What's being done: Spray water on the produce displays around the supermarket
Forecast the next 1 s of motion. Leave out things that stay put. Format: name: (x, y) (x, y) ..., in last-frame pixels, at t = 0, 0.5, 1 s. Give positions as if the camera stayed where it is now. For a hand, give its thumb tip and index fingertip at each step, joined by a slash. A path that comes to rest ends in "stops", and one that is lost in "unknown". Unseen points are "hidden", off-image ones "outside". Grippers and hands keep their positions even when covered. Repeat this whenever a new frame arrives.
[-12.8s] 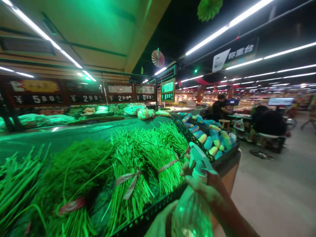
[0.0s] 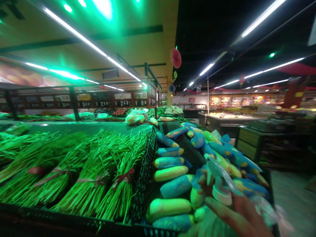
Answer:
clear spray bottle: (220, 207) (241, 222) outside
right hand: (208, 198)/(201, 189) (225, 200)/(219, 190) (254, 211)/(249, 205)

